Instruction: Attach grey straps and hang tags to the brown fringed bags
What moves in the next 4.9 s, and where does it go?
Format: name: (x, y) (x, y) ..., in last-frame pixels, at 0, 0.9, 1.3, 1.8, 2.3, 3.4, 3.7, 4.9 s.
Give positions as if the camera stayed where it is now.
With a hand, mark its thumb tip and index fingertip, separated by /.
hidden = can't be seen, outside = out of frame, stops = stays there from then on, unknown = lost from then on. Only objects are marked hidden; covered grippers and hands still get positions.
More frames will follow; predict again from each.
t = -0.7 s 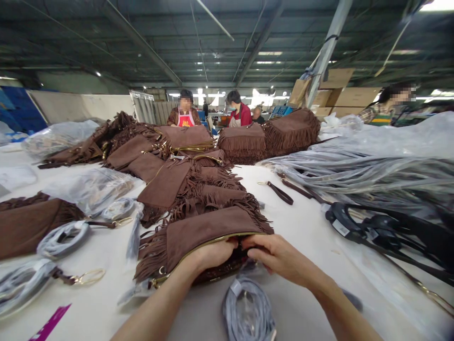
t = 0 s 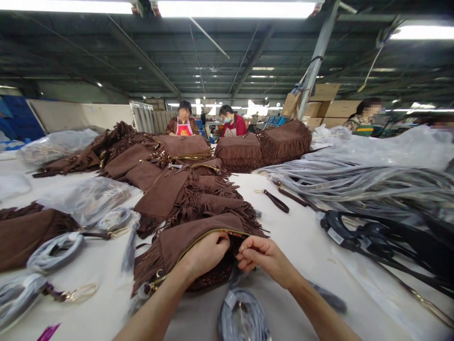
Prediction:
left hand: (227, 242)/(230, 251) (240, 247)/(236, 249) (237, 244)/(237, 247) (239, 247)/(238, 250) (241, 244)/(237, 251) (242, 246)/(243, 246) (243, 246)/(241, 250) (182, 265)/(185, 273)
right hand: (241, 251)/(241, 254) (242, 252)/(239, 254) (243, 254)/(239, 255) (242, 245)/(243, 249) (242, 243)/(242, 247) (240, 242)/(241, 249) (241, 243)/(242, 250) outside/(234, 321)

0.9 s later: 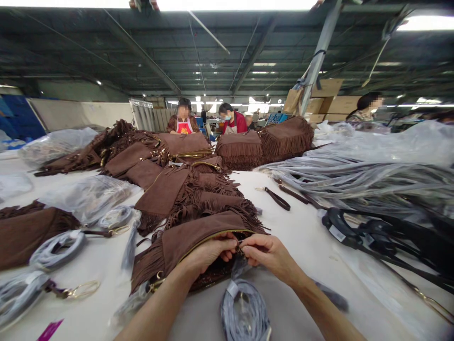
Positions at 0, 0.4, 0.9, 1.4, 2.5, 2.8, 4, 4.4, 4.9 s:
brown fringed bag with gold zipper: (195, 244) (194, 243) (193, 244) (193, 244) (193, 244) (194, 244) (199, 249) (199, 246) (202, 252)
coiled grey wrapped strap: (245, 311) (244, 312) (242, 310) (242, 308) (243, 308) (243, 310) (238, 311) (198, 267) (205, 272)
left hand: (241, 244)/(236, 247) (238, 242)/(237, 245) (240, 244)/(238, 247) (241, 242)/(238, 249) (242, 243)/(244, 244) (243, 244)/(241, 248) (182, 263)/(185, 271) (178, 264)/(185, 271) (168, 253)/(171, 264)
right hand: (242, 250)/(239, 252) (244, 252)/(240, 252) (242, 243)/(243, 247) (242, 241)/(242, 245) (240, 240)/(242, 247) (241, 240)/(242, 248) outside/(234, 318) (206, 276)/(199, 266) (217, 286)/(212, 283)

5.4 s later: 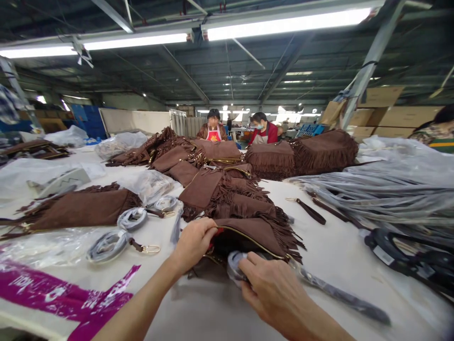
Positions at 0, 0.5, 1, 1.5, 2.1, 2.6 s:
brown fringed bag with gold zipper: (245, 240) (240, 242) (237, 245) (233, 244) stops
left hand: (217, 230)/(218, 240) (205, 241)/(210, 249) (179, 293)/(198, 281) (195, 296)/(200, 294) (197, 299)/(195, 312) (195, 284)/(187, 302)
right hand: (244, 277)/(241, 277) (239, 259)/(227, 251) (209, 303)/(202, 307) unknown

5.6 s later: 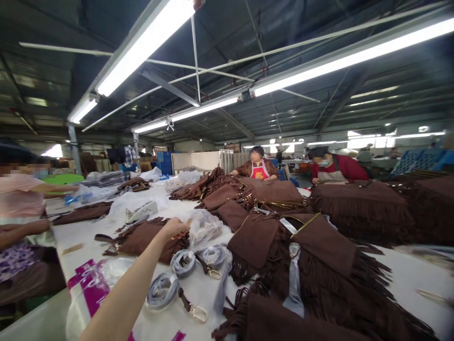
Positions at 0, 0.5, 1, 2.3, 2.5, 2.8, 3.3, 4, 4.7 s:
brown fringed bag with gold zipper: (298, 322) (298, 322) (298, 322) (298, 322) (298, 322) (298, 322) (298, 322) (298, 322) outside
brown cardboard hang tag with string: hidden (167, 220) (212, 255) (246, 222) (244, 223) (235, 221) (238, 228) (371, 298) hidden
left hand: (188, 224)/(184, 230) (176, 222)/(172, 225) (202, 266)/(204, 258) (195, 233)/(202, 232) (212, 231)/(218, 229) (211, 233)/(215, 235) (209, 231)/(210, 231) (290, 309)/(290, 322) unknown

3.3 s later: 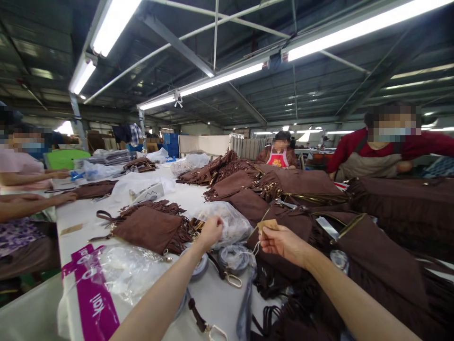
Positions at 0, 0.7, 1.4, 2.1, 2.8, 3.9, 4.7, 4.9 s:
brown cardboard hang tag with string: (268, 226) outside hidden hidden hidden hidden hidden hidden
left hand: (224, 223)/(225, 222) outside unknown
right hand: (256, 230)/(261, 233) outside unknown

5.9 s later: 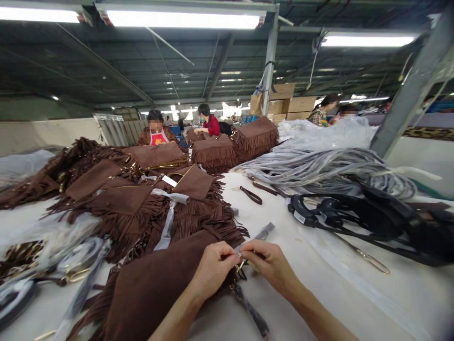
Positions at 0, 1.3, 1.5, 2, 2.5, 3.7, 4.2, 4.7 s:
left hand: (238, 257)/(238, 267) (228, 262)/(230, 257) (228, 263)/(230, 257) (227, 270)/(231, 263) (226, 254)/(226, 260) (229, 260)/(231, 265) (224, 255)/(223, 253) (232, 262)/(236, 256)
right hand: (241, 253)/(239, 259) (239, 259)/(241, 264) (240, 261)/(240, 266) (232, 261)/(235, 269) (234, 252)/(237, 261) (235, 248)/(240, 260) (242, 273)/(237, 267) (253, 266)/(252, 269)

